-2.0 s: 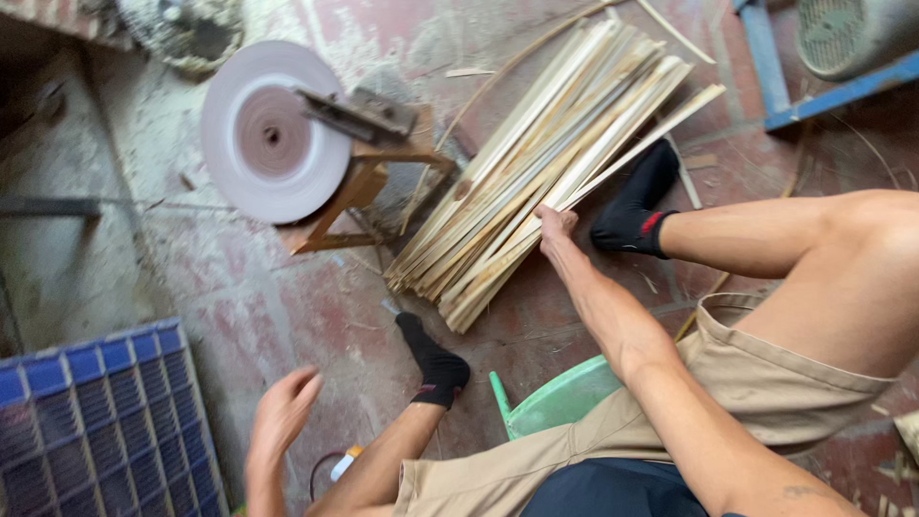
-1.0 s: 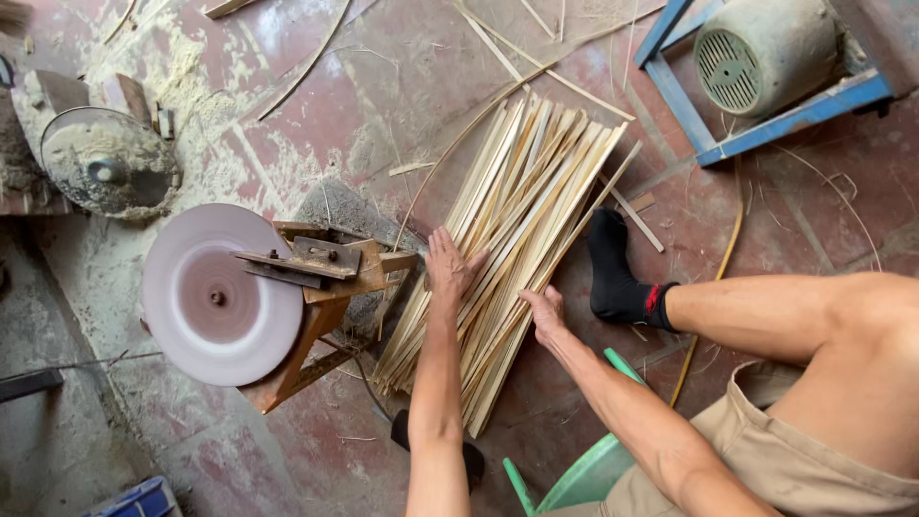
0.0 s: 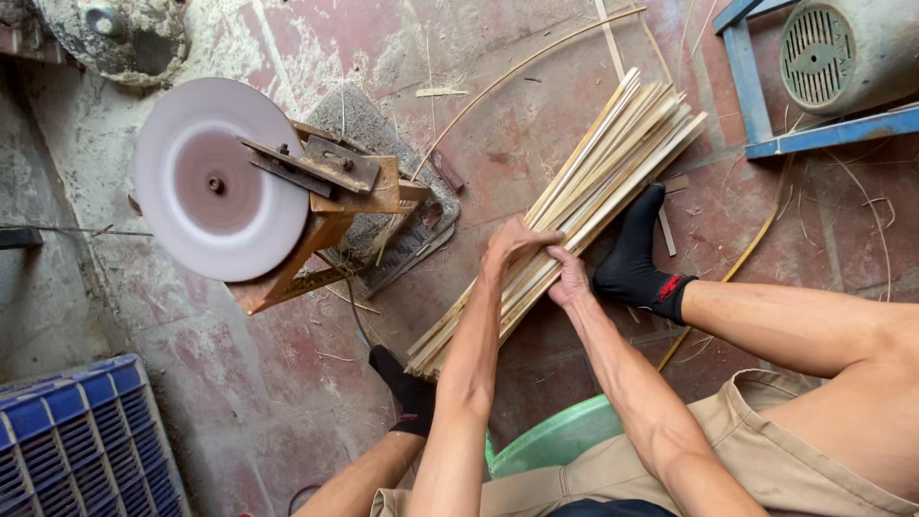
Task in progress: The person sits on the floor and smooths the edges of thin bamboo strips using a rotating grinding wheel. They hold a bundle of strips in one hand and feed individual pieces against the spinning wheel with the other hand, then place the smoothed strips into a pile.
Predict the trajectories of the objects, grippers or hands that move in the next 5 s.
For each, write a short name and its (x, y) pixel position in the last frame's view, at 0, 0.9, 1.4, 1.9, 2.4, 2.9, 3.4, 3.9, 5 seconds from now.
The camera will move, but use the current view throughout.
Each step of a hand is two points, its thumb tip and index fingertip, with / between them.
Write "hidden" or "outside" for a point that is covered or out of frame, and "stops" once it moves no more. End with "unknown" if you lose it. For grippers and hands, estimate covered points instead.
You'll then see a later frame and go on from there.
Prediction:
large pile of bamboo strips: (553, 230) (239, 432) outside (360, 418) (357, 406) (332, 435) stops
small bundle of bamboo strips: hidden hidden hidden hidden hidden (342, 482) (321, 453) outside (540, 480)
left hand: (556, 234)/(540, 224) (343, 408)/(321, 376) outside/(273, 514) (384, 409)/(384, 393) (398, 401)/(369, 409) (359, 492)/(357, 470) (367, 471)/(361, 451) outside (447, 426)/(445, 397)
right hand: (550, 246)/(545, 235) (313, 485)/(289, 413) outside (382, 416)/(368, 422) (374, 374)/(367, 361) (374, 396)/(367, 378) (446, 377)/(442, 356) outside (564, 493)/(544, 454)

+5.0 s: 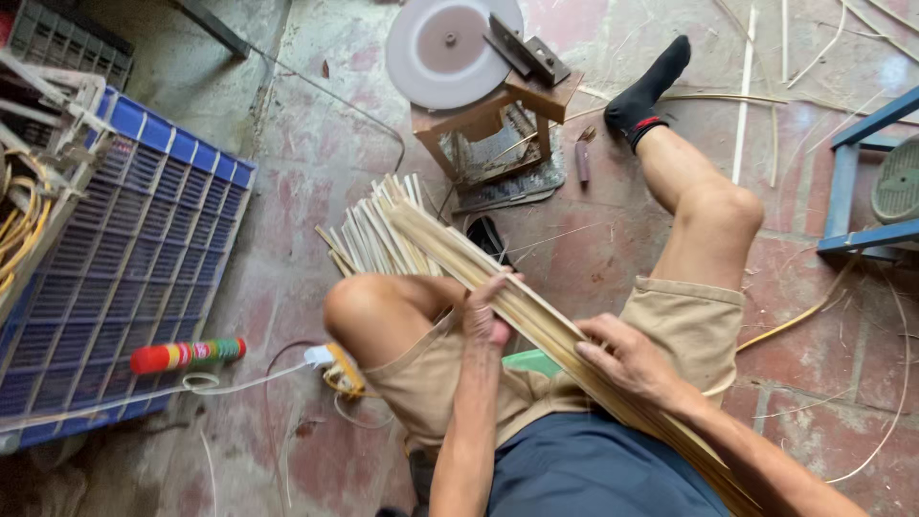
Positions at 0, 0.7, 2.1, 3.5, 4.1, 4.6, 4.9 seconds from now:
small bundle of bamboo strips: (560, 345) (607, 242) (582, 261) (549, 278) (541, 274) (534, 264) (525, 232)
thin bamboo strip: hidden hidden hidden (607, 240) (622, 270) (629, 182) (631, 197)
left hand: (507, 270)/(510, 259) (339, 344)/(336, 342) (267, 357)/(247, 370) (505, 213)/(502, 189) (508, 212)/(503, 190) (485, 202)/(480, 190) (485, 184)/(479, 167)
right hand: (583, 350)/(576, 320) (655, 332)/(648, 307) (605, 333)/(604, 302) (582, 237)/(576, 211) (606, 255)/(598, 248) (608, 180)/(605, 165) (609, 185)/(601, 179)

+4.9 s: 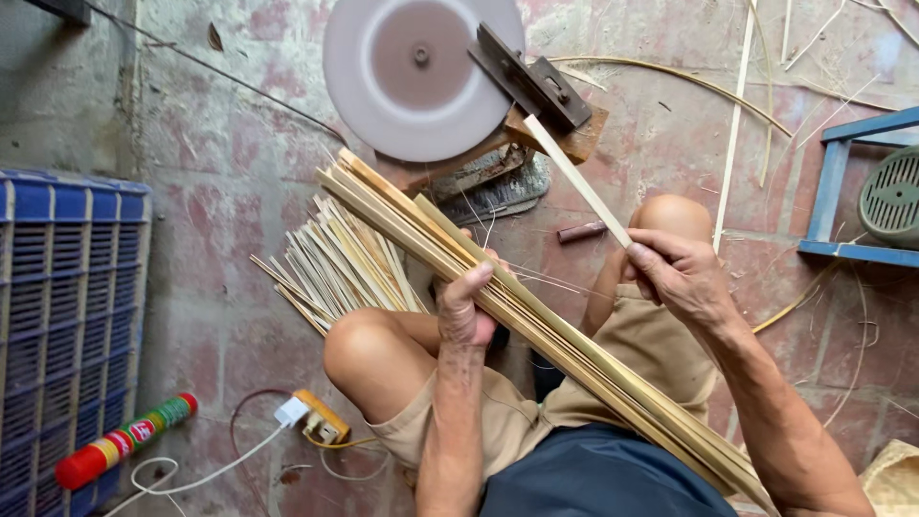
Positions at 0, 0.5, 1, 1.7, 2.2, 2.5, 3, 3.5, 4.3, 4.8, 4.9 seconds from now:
small bundle of bamboo strips: (543, 330) (566, 340) (557, 334) (572, 333) (566, 333) (564, 333) (567, 338) (568, 335) (572, 347) stops
thin bamboo strip: (675, 294) (744, 352) (666, 286) (686, 231) stops
thin bamboo strip: hidden hidden hidden hidden (725, 300) (728, 301) (685, 254) (761, 262) stops
left hand: (486, 271)/(470, 232) (508, 273)/(505, 253) (527, 282)/(519, 262) (536, 273)/(529, 255) (529, 276)/(521, 263) (523, 277)/(511, 262) (534, 281)/(522, 264) (534, 274)/(519, 257) (526, 282)/(516, 263) stops
right hand: (634, 249)/(620, 235) (629, 248)/(625, 222) (567, 155)/(580, 147) (587, 327)/(585, 313) (629, 238)/(635, 209) (650, 234)/(649, 211) (571, 157)/(583, 115) (668, 282)/(689, 249) (674, 269)/(668, 271) (673, 269)/(678, 259) (674, 266)/(677, 258)

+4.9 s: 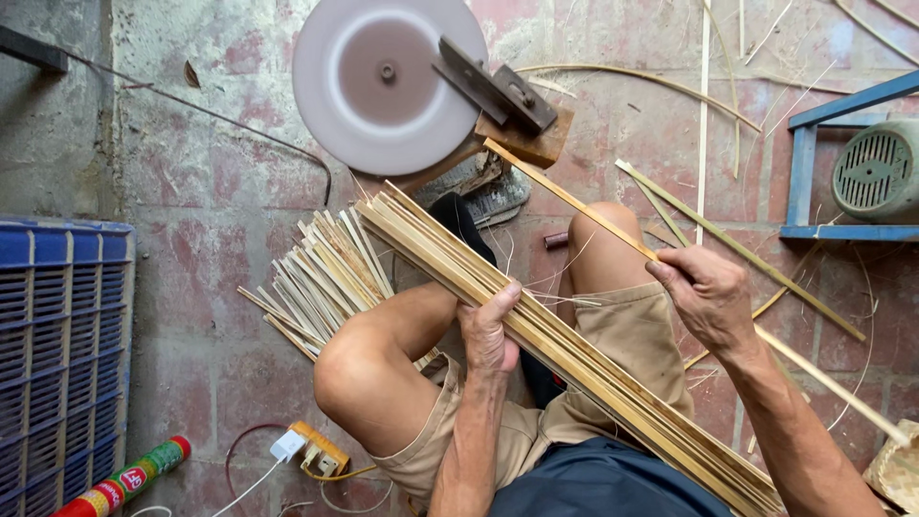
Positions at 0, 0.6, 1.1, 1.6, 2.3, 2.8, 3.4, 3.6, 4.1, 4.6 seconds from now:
thin bamboo strip: (696, 290) (665, 270) (691, 272) (705, 292) stops
thin bamboo strip: hidden hidden hidden (627, 295) (653, 263) (722, 282) stops
thin bamboo strip: hidden hidden hidden hidden hidden hidden (576, 330) (595, 323) (657, 278) (653, 263)
left hand: (514, 291)/(496, 277) (524, 291)/(510, 277) (522, 288)/(509, 274) (524, 287)/(503, 260) (526, 297)/(504, 263) (537, 288)/(510, 250) (531, 297)/(522, 269) (532, 291)/(519, 271) (516, 289)/(502, 271) (525, 289)/(512, 272)
right hand: (655, 265)/(657, 257) (588, 188)/(578, 174) (651, 231)/(637, 219) (624, 305)/(616, 294) (573, 194)/(585, 200) (635, 309)/(645, 279) (586, 322)/(583, 311) (595, 306)/(593, 307) (647, 262)/(643, 264) (589, 206)/(592, 192)

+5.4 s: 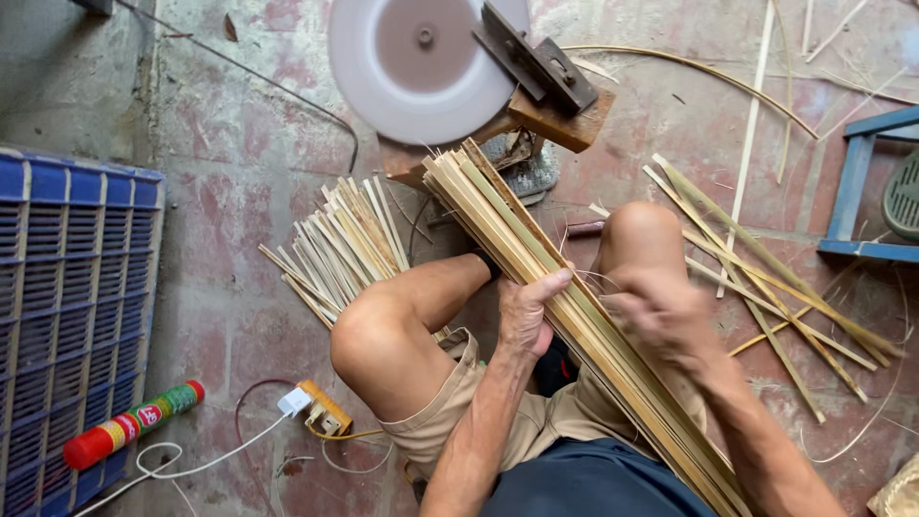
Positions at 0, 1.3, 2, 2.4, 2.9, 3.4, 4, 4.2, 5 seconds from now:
small bundle of bamboo strips: (586, 333) (593, 348) (583, 345) (583, 341) (589, 341) (585, 339) (583, 346) (593, 348) (597, 354)
thin bamboo strip: hidden (738, 293) (795, 273) stops
thin bamboo strip: hidden hidden (636, 325) (666, 302) (724, 290) (716, 277) hidden hidden hidden
thin bamboo strip: hidden hidden hidden hidden hidden (584, 321) (624, 310) (682, 306) (705, 292)
right hand: (619, 294)/(623, 283) (656, 215)/(655, 196) (641, 314)/(642, 286) (636, 280)/(641, 270) (629, 193)/(639, 165) (609, 180)/(624, 155) (622, 306)/(615, 305) (666, 287)/(666, 295) (629, 195)/(628, 202)

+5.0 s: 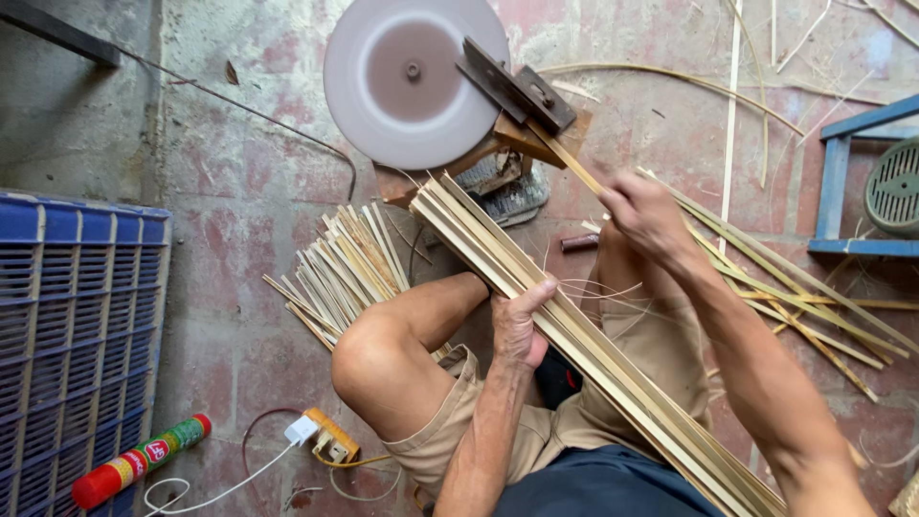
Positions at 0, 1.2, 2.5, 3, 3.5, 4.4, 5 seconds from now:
small bundle of bamboo strips: (589, 352) (585, 341) (583, 338) (600, 330) (597, 334) (595, 332) (594, 326)
thin bamboo strip: hidden hidden (621, 313) (726, 300) (665, 252) hidden hidden
thin bamboo strip: hidden hidden hidden (621, 308) (617, 305) (729, 298) (686, 262)
left hand: (551, 284)/(538, 269) (551, 286)/(548, 277) (559, 270)/(546, 250) (562, 257)/(552, 248) (564, 256)/(552, 245) (554, 256)/(550, 249) (557, 256)/(547, 241)
right hand: (609, 196)/(608, 203) (578, 167)/(569, 163) (607, 293)/(608, 287) (682, 262)/(680, 262) (577, 163)/(569, 156) (650, 237)/(651, 216) (576, 166)/(586, 181)

